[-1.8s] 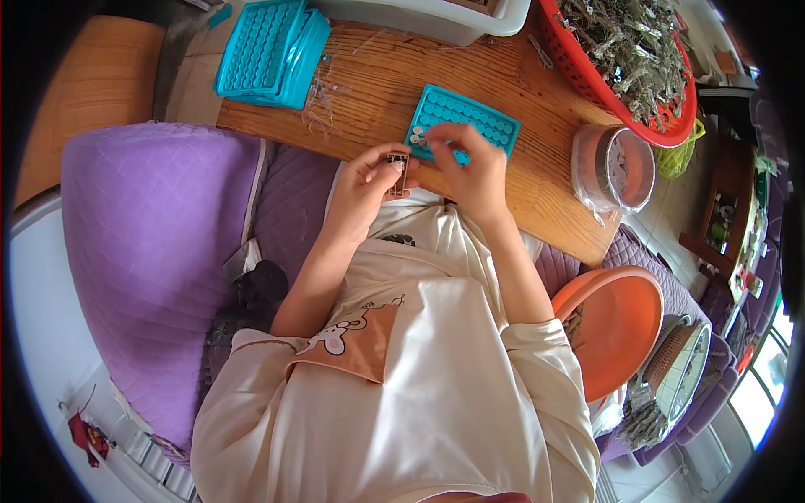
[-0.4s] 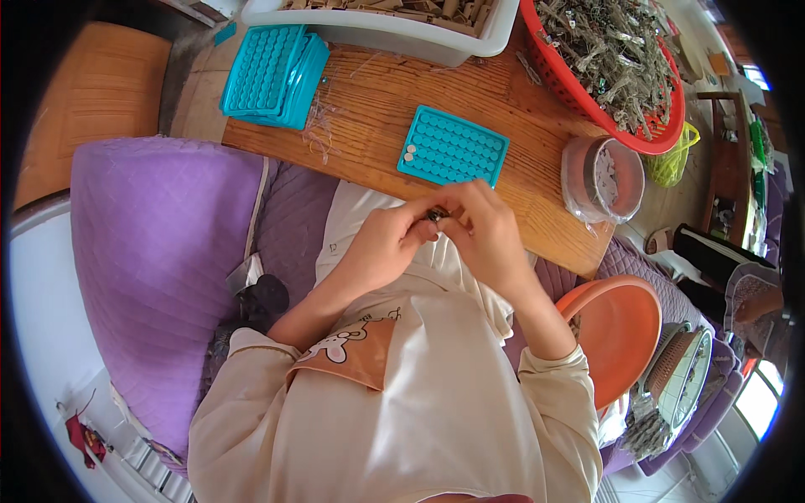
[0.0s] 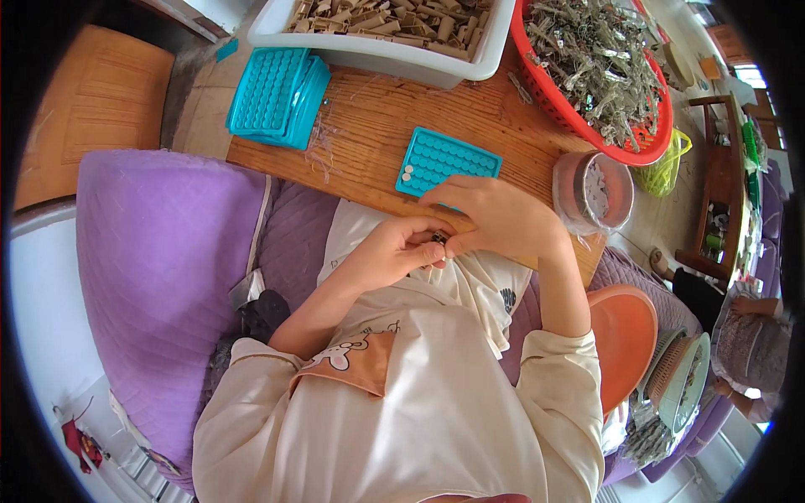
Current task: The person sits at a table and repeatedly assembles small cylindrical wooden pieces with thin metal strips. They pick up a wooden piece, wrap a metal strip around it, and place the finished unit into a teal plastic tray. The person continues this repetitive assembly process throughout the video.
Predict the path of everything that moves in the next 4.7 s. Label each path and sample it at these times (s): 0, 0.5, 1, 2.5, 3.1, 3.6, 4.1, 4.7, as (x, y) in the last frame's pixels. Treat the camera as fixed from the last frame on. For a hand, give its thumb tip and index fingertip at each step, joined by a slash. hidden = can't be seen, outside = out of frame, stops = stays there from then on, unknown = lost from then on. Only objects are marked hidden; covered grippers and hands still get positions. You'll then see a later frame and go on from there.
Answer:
brown casing half with LED insert: (439, 241) (442, 239) (412, 198) (577, 216) (576, 226) (561, 220) (566, 226) (490, 168)
brown half-cylinder casing cover: hidden hidden hidden (583, 227) (583, 234) (562, 228) (568, 231) (494, 172)
left hand: (444, 248)/(456, 238) (441, 246)/(458, 233) (411, 207)/(422, 190) (580, 233)/(590, 202) (577, 240)/(588, 212) (580, 234)/(575, 220) (584, 253)/(586, 222) (490, 155)/(504, 164)
right hand: (449, 248)/(432, 203) outside outside (564, 238)/(594, 227) (564, 240)/(588, 232) (538, 236)/(553, 219) (538, 227)/(554, 217) (594, 206)/(597, 194)

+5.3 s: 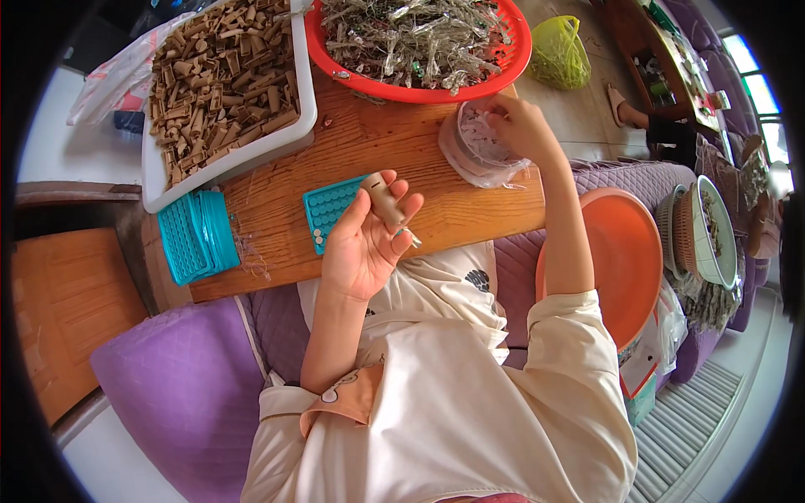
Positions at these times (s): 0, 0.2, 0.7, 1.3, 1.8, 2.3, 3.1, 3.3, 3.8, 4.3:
brown casing half with LED insert: (384, 204) (393, 193) (406, 208) (428, 222) (433, 219) (434, 228) (636, 245) hidden hidden hidden
brown half-cylinder casing cover: (386, 202) (395, 192) (409, 208) (430, 222) (435, 219) (436, 228) (637, 244) hidden hidden hidden
small translucent plastic tab: hidden hidden (412, 188) (437, 202) (440, 200) hidden hidden hidden hidden hidden
left hand: (357, 191)/(388, 176) (364, 183)/(396, 169) (382, 193)/(411, 176) (408, 202)/(439, 190) (422, 199)/(441, 188) (423, 203)/(441, 197) (381, 377)/(485, 234) outside outside outside
right hand: (492, 117)/(486, 103) (503, 116)/(500, 107) (427, 181)/(427, 176) (448, 202)/(451, 199) (447, 197)/(446, 196) (449, 208)/(451, 201) (645, 252)/(645, 249) (608, 255)/(610, 254) (588, 230)/(598, 223) (584, 207)/(591, 199)

